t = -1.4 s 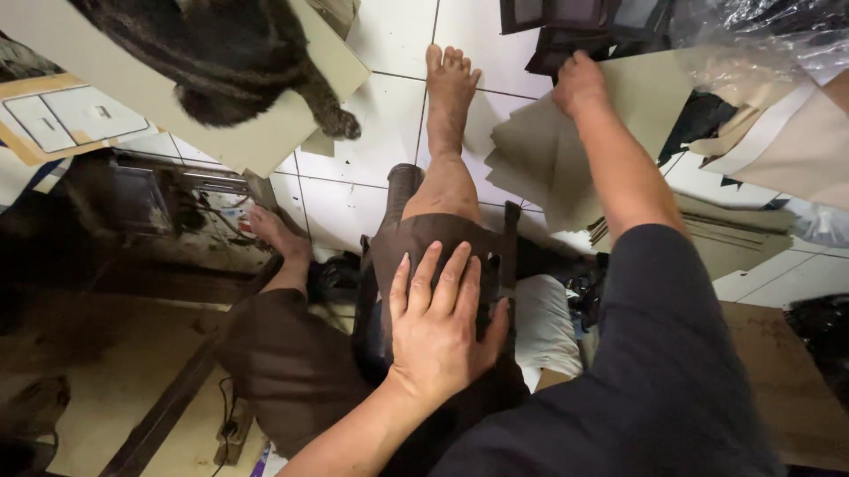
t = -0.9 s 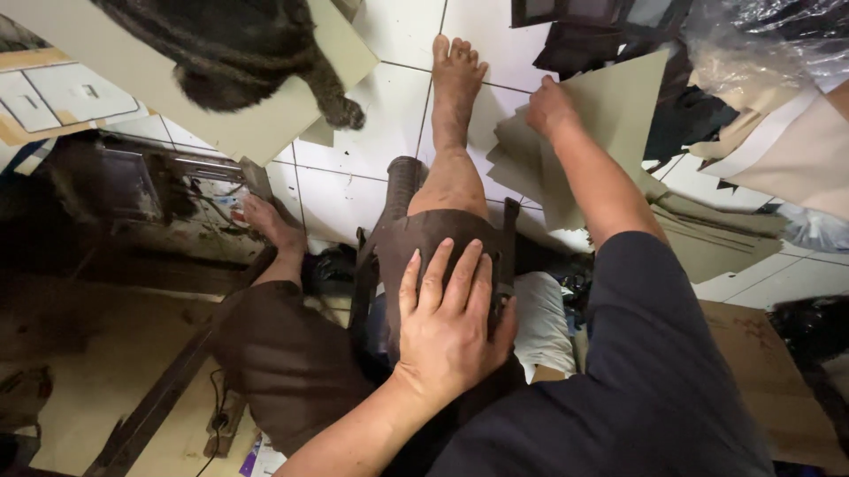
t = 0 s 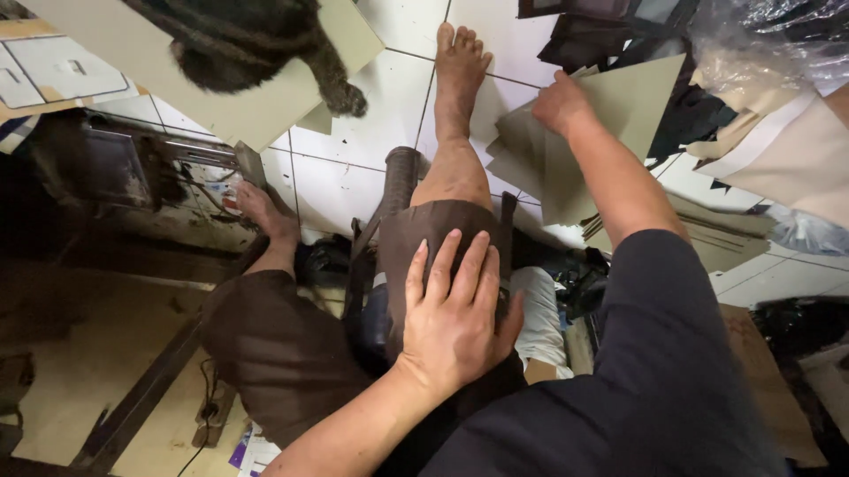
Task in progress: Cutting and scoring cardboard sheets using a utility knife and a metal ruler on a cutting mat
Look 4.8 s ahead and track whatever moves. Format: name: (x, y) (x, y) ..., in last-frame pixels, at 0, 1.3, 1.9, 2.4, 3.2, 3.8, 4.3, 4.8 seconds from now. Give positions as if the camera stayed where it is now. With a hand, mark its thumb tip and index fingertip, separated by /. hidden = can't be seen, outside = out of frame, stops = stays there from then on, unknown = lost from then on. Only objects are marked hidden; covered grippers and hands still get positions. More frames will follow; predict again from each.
stack of long grey cardboard sheets: (621, 126) (672, 450) outside outside outside outside outside outside
left hand: (521, 290)/(494, 250) (513, 403)/(521, 368) outside outside outside outside outside unknown
right hand: (548, 116)/(549, 121) outside outside outside outside outside outside outside

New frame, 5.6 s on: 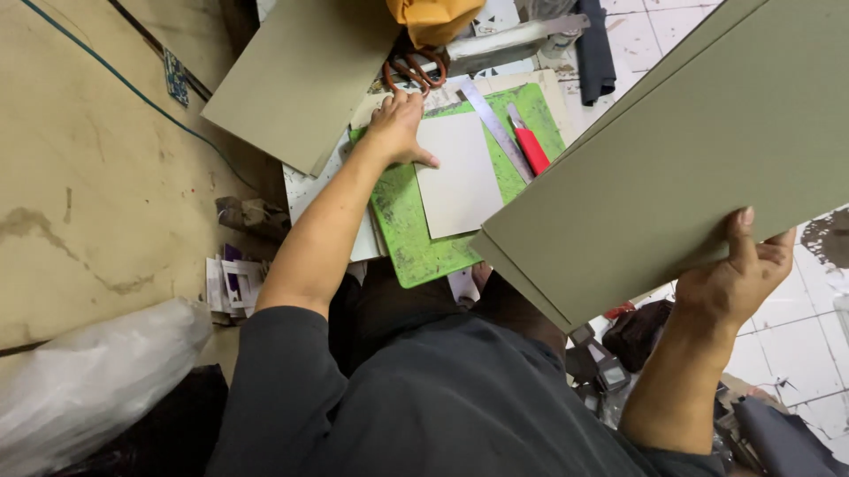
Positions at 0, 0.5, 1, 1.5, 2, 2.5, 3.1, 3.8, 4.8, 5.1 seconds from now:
stack of long grey cardboard sheets: (677, 166) (662, 115) (541, 84) (496, 97) (463, 107) (467, 162) (456, 170) (449, 115) (474, 175) (469, 176)
small grey cardboard template: (458, 175) (404, 132) (463, 191) (471, 188) (461, 196) (457, 203) (451, 210) (395, 207) (402, 211) (406, 202)
metal ruler: (499, 135) (499, 135) (499, 135) (499, 135) (499, 135) (499, 135) (499, 135) (539, 181) (528, 164) (521, 175)
red utility knife: (528, 143) (528, 143) (528, 143) (528, 143) (528, 143) (528, 143) (528, 143) (566, 186) (593, 225) (612, 207)
left hand: (438, 168)/(418, 108) (343, 149)/(329, 134) (440, 179)/(393, 125) (434, 184)/(407, 150) (411, 189)/(407, 175) (428, 181)/(409, 169) (411, 196)/(393, 178) (375, 173)/(363, 153) (406, 165)/(396, 152) (415, 166)/(396, 144)
right hand: (741, 209)/(777, 192) (750, 155)/(798, 162) (531, 184)/(553, 150) (517, 208)/(544, 173) (511, 210)/(542, 175) (505, 228)/(520, 202) (505, 231)/(505, 219) (550, 201)/(580, 204) (566, 236)/(588, 238) (592, 221)/(603, 225)

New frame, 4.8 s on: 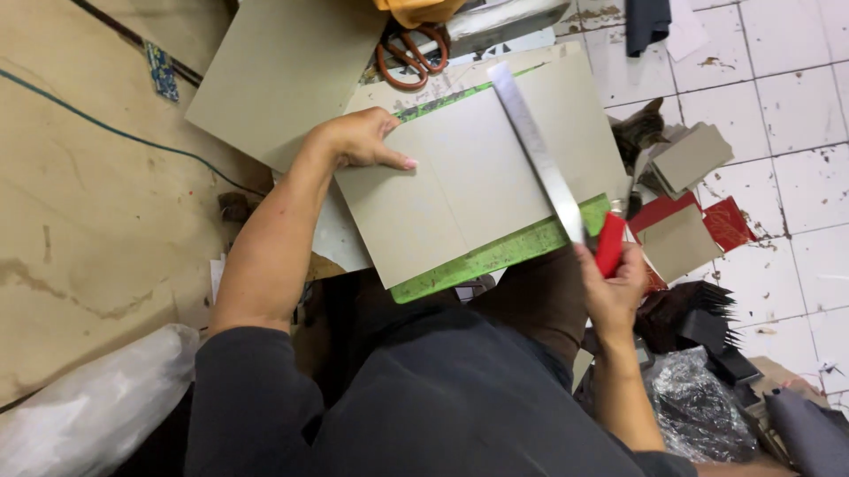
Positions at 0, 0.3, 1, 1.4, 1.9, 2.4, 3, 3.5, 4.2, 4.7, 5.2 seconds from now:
small grey cardboard template: (401, 215) (400, 213) (396, 203) (392, 202) (393, 202) (385, 200) stops
metal ruler: (541, 162) (533, 174) (533, 174) (533, 174) (533, 174) (533, 174) (525, 169) (427, 193) stops
red utility knife: (612, 238) (637, 216) (616, 153) (610, 155) (615, 151) (598, 215) (580, 231) (469, 271) (451, 260) (463, 265) (464, 264)
left hand: (405, 163)/(394, 147) (410, 172)/(390, 143) (346, 210)/(327, 189) (356, 224)/(342, 201) (355, 223)/(340, 201) (413, 205)/(396, 149) (429, 223)/(407, 150) (431, 231)/(393, 139) (424, 232)/(401, 145) stops
right hand: (581, 246)/(606, 249) (612, 230)/(625, 233) (604, 170)/(611, 160) (598, 170)/(604, 156) (603, 170)/(609, 161) (583, 225)/(603, 231) (555, 248)/(583, 246) (462, 289)/(471, 250) (457, 284)/(453, 238) (456, 289)/(464, 249) (456, 288)/(464, 249)

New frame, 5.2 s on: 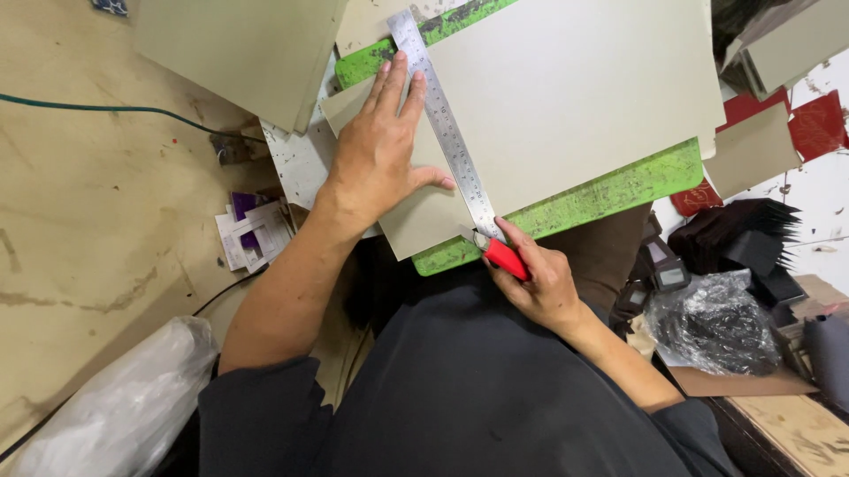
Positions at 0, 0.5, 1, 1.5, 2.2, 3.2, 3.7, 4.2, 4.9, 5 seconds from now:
metal ruler: (450, 139) (452, 144) (453, 142) (464, 160) stops
red utility knife: (503, 256) (499, 258) (497, 257) (557, 212) (450, 79) (516, 159) (441, 80) (520, 255) (444, 80) (443, 81)
left hand: (458, 190)/(420, 73) (451, 194)/(419, 79) (452, 193)/(420, 79) (473, 196)/(423, 86) (456, 191)/(429, 86) (475, 203)/(432, 85) (475, 203)/(433, 89) (481, 205)/(434, 91) (469, 203)/(429, 94) (468, 203)/(430, 94)
right hand: (489, 264)/(501, 220) (490, 265)/(494, 222) (490, 264)/(494, 224) (535, 232)/(543, 193) (473, 130)/(463, 75) (538, 226)/(530, 160) (478, 139)/(452, 79) (549, 331)/(531, 259) (468, 133)/(456, 79) (468, 133)/(451, 79)

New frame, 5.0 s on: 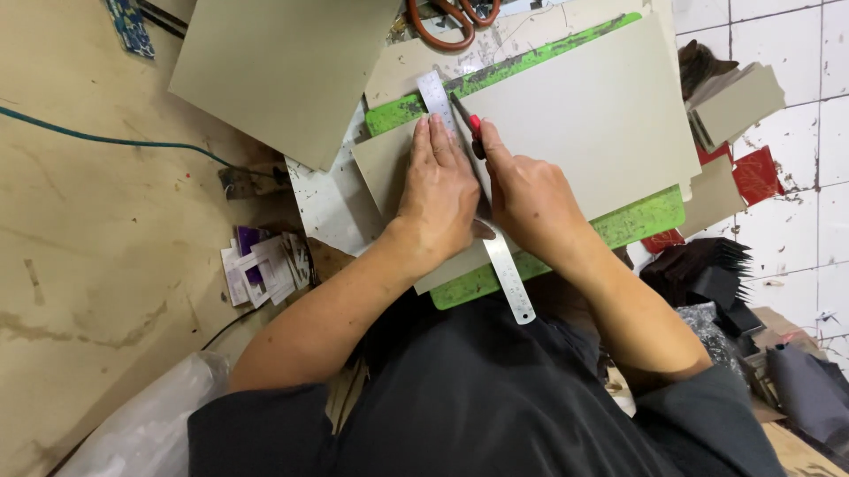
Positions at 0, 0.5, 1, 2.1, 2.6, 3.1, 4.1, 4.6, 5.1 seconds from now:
red utility knife: (475, 126) (533, 275) (503, 165) (564, 256) (471, 129) (535, 287) (468, 134) (534, 280) (491, 149)
left hand: (486, 235)/(455, 137) (498, 237)/(457, 133) (491, 236)/(456, 132) (499, 242)/(458, 134) (491, 237)/(455, 139) (499, 242)/(458, 139) (496, 246)/(456, 143) (503, 242)/(458, 139) (492, 244)/(454, 142)
right hand: (495, 172)/(482, 124) (561, 344)/(539, 273) (522, 225)/(518, 161) (586, 327)/(566, 258) (493, 176)/(477, 131) (567, 358)/(546, 289) (487, 175)/(475, 134) (569, 355)/(546, 285) (527, 210)/(505, 148)

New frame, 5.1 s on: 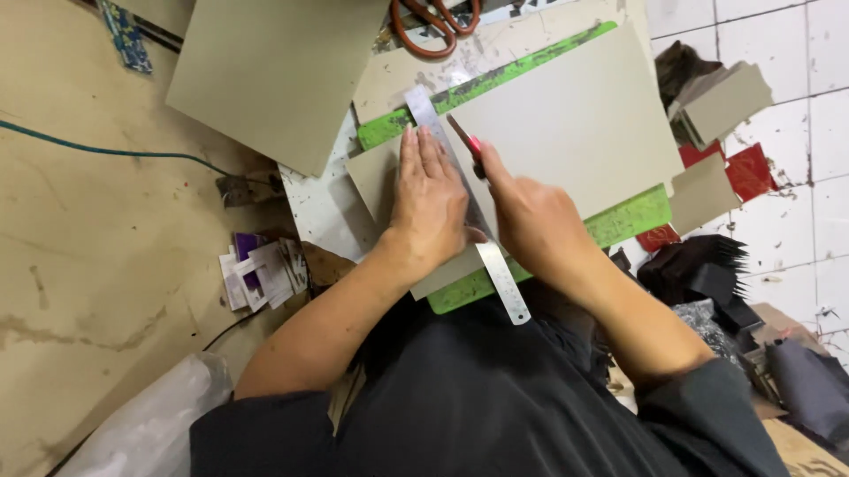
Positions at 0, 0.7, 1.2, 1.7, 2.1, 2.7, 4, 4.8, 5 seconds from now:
red utility knife: (474, 146) (528, 284) (471, 145) (495, 219) (544, 268) (453, 138) (474, 181) (454, 127) (450, 139)
left hand: (481, 239)/(440, 142) (491, 239)/(444, 141) (484, 236)/(441, 143) (488, 240)/(445, 141) (489, 244)/(444, 144) (484, 241)/(442, 147) (471, 221)/(442, 148) (485, 246)/(438, 148) (485, 242)/(441, 146)
right hand: (511, 204)/(487, 144) (561, 349)/(533, 279) (506, 195)/(482, 143) (526, 273)/(501, 210) (576, 337)/(552, 269) (475, 199)/(463, 148) (489, 246)/(479, 183) (478, 175)/(461, 133) (473, 203)/(459, 147)

